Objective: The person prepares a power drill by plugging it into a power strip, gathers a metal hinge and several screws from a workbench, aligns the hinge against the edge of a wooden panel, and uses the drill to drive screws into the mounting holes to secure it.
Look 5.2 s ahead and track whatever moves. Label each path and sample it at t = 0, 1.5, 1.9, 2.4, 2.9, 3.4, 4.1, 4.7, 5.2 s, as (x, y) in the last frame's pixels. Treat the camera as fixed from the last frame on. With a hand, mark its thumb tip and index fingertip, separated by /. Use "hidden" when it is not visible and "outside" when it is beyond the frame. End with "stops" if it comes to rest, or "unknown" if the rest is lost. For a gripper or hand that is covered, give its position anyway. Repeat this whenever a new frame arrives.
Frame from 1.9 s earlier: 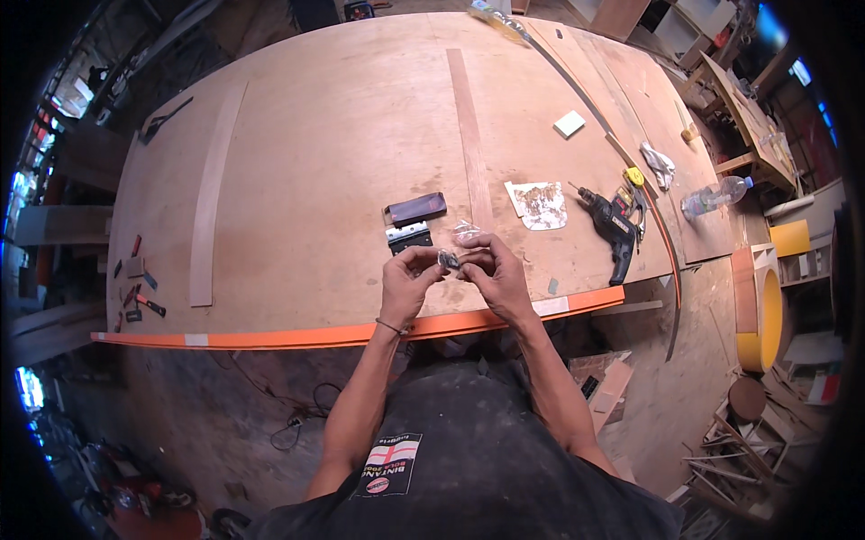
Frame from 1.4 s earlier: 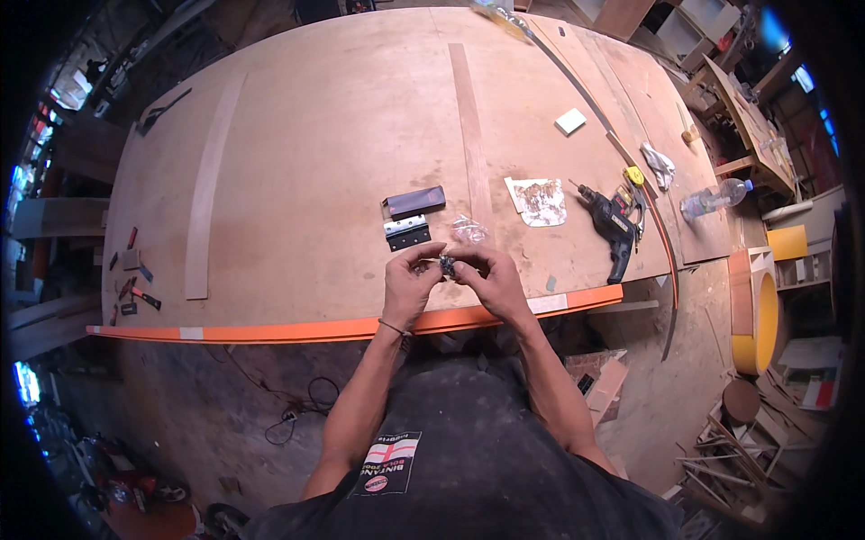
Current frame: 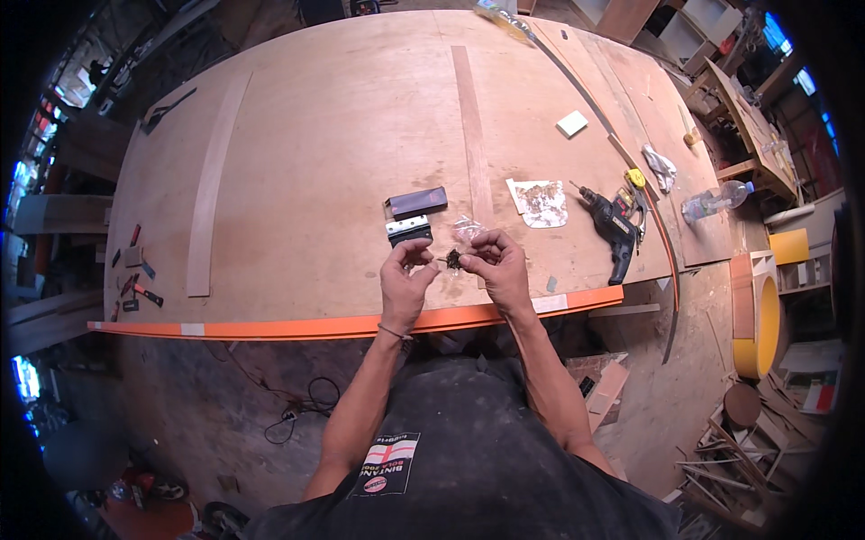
small clear plastic screw bag: (451, 259) (392, 177) (369, 194) (376, 214) (390, 219) (395, 225) (396, 216) (377, 211) (374, 218)
bunch of small black screws: (453, 259) hidden (364, 196) (374, 208) (383, 220) (392, 232) (393, 221) (373, 215) (370, 217)
left hand: (435, 258)/(432, 243) (386, 158)/(392, 162) (362, 173)/(370, 173) (377, 193)/(386, 202) (389, 207)/(393, 207) (385, 208)/(393, 212) (383, 216)/(389, 215) (371, 205)/(373, 205) (351, 202)/(355, 207)
right hand: (463, 257)/(472, 242) (394, 167)/(403, 166) (371, 173)/(377, 172) (381, 209)/(378, 201) (396, 211)/(398, 205) (403, 217)/(404, 216) (409, 210)/(410, 205) (382, 198)/(383, 198) (386, 207)/(384, 213)

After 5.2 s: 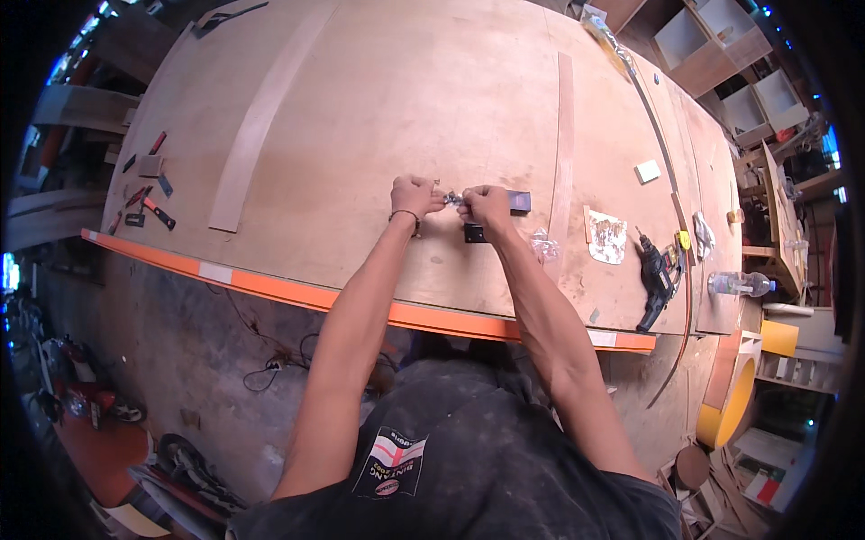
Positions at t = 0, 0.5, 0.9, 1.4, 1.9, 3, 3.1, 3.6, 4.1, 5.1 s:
small clear plastic screw bag: (451, 200) (429, 214) (365, 178) (388, 163) stops
black metal hinge: (474, 229) (474, 229) (467, 221) (471, 229) (484, 228) (605, 299) (607, 301) (607, 303) (602, 322) (592, 296)
large orange and grey door panel: (395, 313) (395, 313) (395, 313) (395, 313) (395, 313) (395, 313) (395, 313) (395, 313) (395, 313) (364, 300)
left hand: (430, 175)/(433, 182) (427, 197)/(424, 202) (346, 171)/(336, 173) (412, 180)/(391, 159) (401, 204)/(383, 186) (583, 290)/(579, 288) (586, 292)/(581, 290) (594, 307)/(589, 298) (595, 315)/(591, 318) (311, 298)/(270, 276)
right hand: (465, 192)/(462, 197) (463, 204)/(462, 207) (472, 220)/(474, 213) (463, 213)/(465, 209) (499, 231)/(497, 210) (604, 289)/(593, 286) (605, 289)/(593, 287) (609, 297)/(599, 292) (600, 314)/(593, 302) (589, 288)/(587, 272)

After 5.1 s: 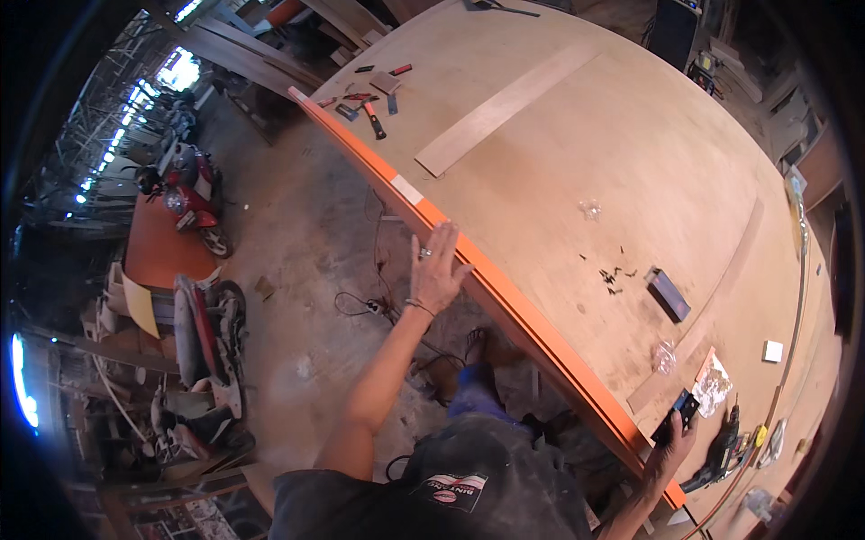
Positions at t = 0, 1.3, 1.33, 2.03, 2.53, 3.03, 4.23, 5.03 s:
black metal hinge: (677, 417) (523, 342) (521, 343) (502, 372) (502, 362) (475, 303) (410, 232) (403, 214)
large orange and grey door panel: (511, 300) (448, 334) (446, 338) (397, 352) (403, 352) (421, 355) (453, 345) (489, 308)
left hand: (475, 266)/(455, 226) (389, 264)/(392, 237) (388, 265)/(390, 238) (363, 286)/(364, 261) (364, 279)/(359, 259) (371, 276)/(362, 255) (379, 262)/(374, 246) (402, 245)/(373, 207)
right hand: (678, 412)/(684, 399) (530, 332)/(540, 333) (528, 334)/(539, 334) (507, 364)/(513, 370) (505, 353)/(517, 354) (476, 309)/(487, 297) (409, 234)/(410, 233) (401, 215)/(407, 214)

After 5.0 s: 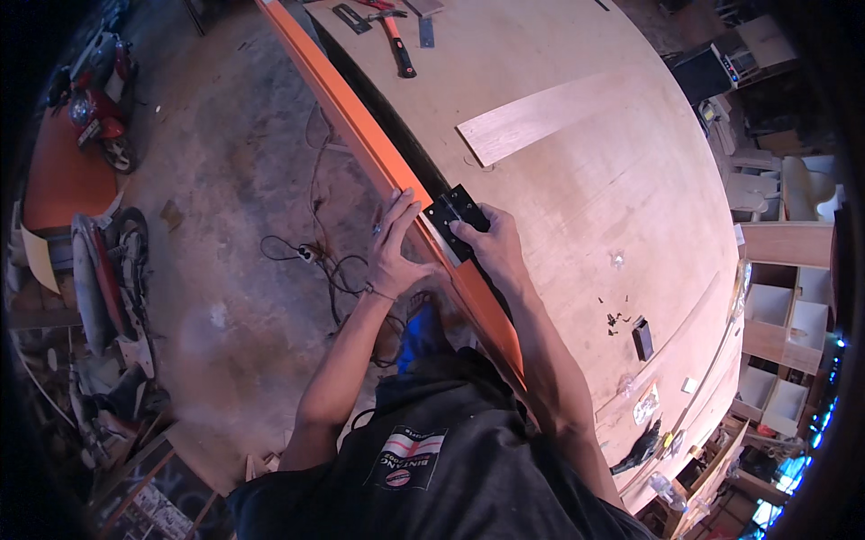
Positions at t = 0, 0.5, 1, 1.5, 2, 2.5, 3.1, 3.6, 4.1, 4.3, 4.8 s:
black metal hinge: (456, 221) (458, 221) (467, 219) (474, 215) (479, 211) (487, 206) (491, 201) (493, 198) (495, 201) stops
large orange and grey door panel: (484, 310) (484, 311) (487, 307) (493, 301) (493, 295) (498, 290) (508, 286) (511, 284) (508, 285) (507, 286) (511, 297)
left hand: (451, 266)/(419, 203) (452, 262)/(425, 206) (455, 254)/(434, 204) (466, 252)/(444, 200) (473, 251)/(450, 196) (482, 250)/(458, 194) (487, 245)/(479, 196) (488, 246)/(477, 192) (485, 244)/(479, 203) (486, 241)/(482, 208) (498, 263)/(502, 234)
right hand: (456, 225)/(458, 220) (457, 223)/(460, 221) (465, 219)/(464, 219) (475, 217)/(475, 219) (478, 215)/(484, 221) (487, 210)/(489, 213) (491, 204)/(494, 208) (507, 205)/(501, 211) (493, 230)/(497, 219) (496, 229)/(500, 220) (504, 224)/(508, 222)

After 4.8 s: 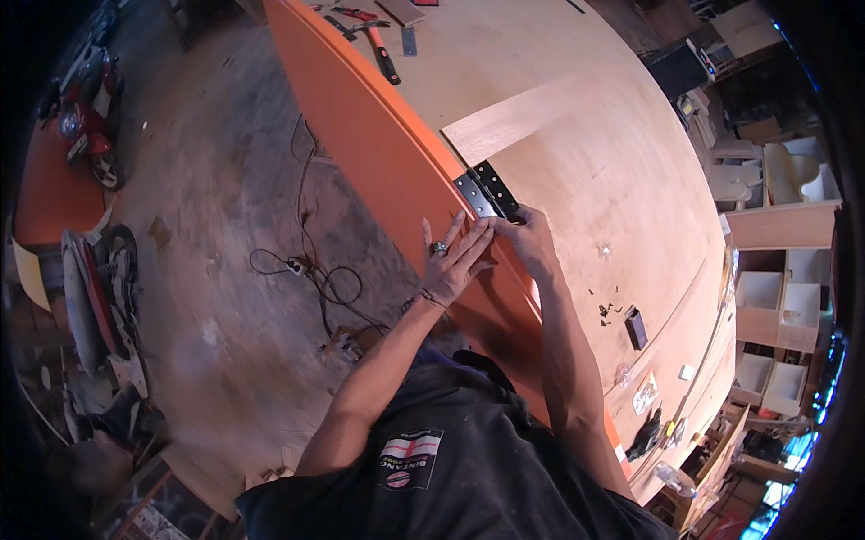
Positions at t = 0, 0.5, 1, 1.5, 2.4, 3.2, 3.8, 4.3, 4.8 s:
black metal hinge: (487, 196) (484, 195) (480, 192) (444, 187) (423, 171) (444, 210) (474, 230) (458, 208) (584, 244)
large orange and grey door panel: (503, 290) (502, 287) (500, 291) (473, 309) (424, 294) (443, 291) (470, 299) (472, 301) (440, 311)
left hand: (488, 258)/(490, 229) (473, 207)/(445, 170) (475, 200)/(432, 179) (463, 188)/(432, 165) (454, 167)/(427, 159) (458, 199)/(420, 158) (478, 211)/(440, 168) (492, 204)/(441, 167) (477, 188)/(438, 150)
right hand: (492, 220)/(496, 218) (491, 219)/(495, 216) (484, 219)/(492, 213) (525, 249)/(538, 238) (622, 485)/(620, 482) (545, 257)/(526, 262) (467, 215)/(467, 230) (474, 213)/(470, 217) (608, 255)/(625, 245)

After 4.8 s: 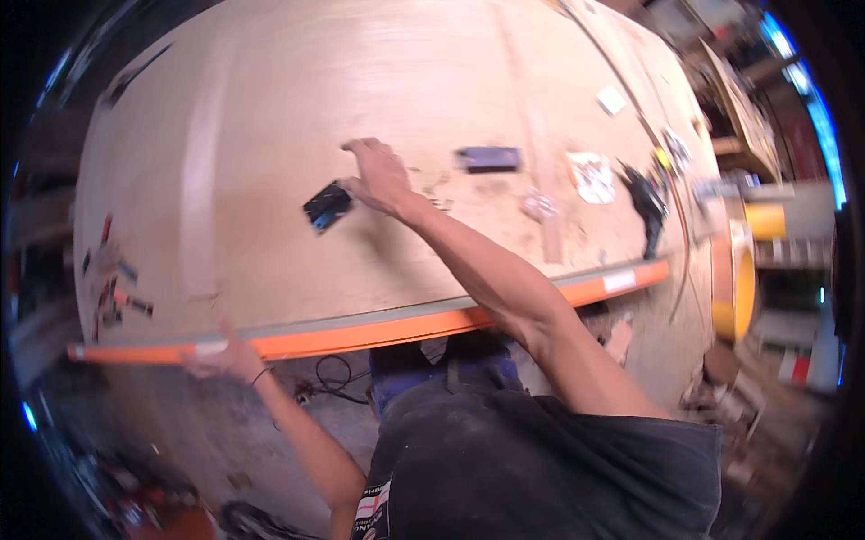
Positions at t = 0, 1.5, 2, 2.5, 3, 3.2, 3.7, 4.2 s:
black metal hinge: hidden (587, 345) (652, 323) (657, 335) (642, 338) (643, 336) (633, 326) (632, 255)
large orange and grey door panel: (372, 332) (425, 285) (481, 304) (460, 312) stops
left hand: (223, 317)/(182, 349) (621, 276)/(597, 258) (648, 305)/(656, 279) (645, 329)/(638, 334) (626, 308)/(624, 334) (620, 320)/(621, 335) (621, 318)/(619, 315) (612, 267)/(601, 257)
right hand: (347, 184)/(348, 153) (580, 349)/(587, 353) (647, 329)/(642, 328) (653, 342)/(650, 335) (643, 345)/(643, 339) (643, 344)/(644, 336) (644, 323)/(645, 313) (632, 250)/(629, 253)

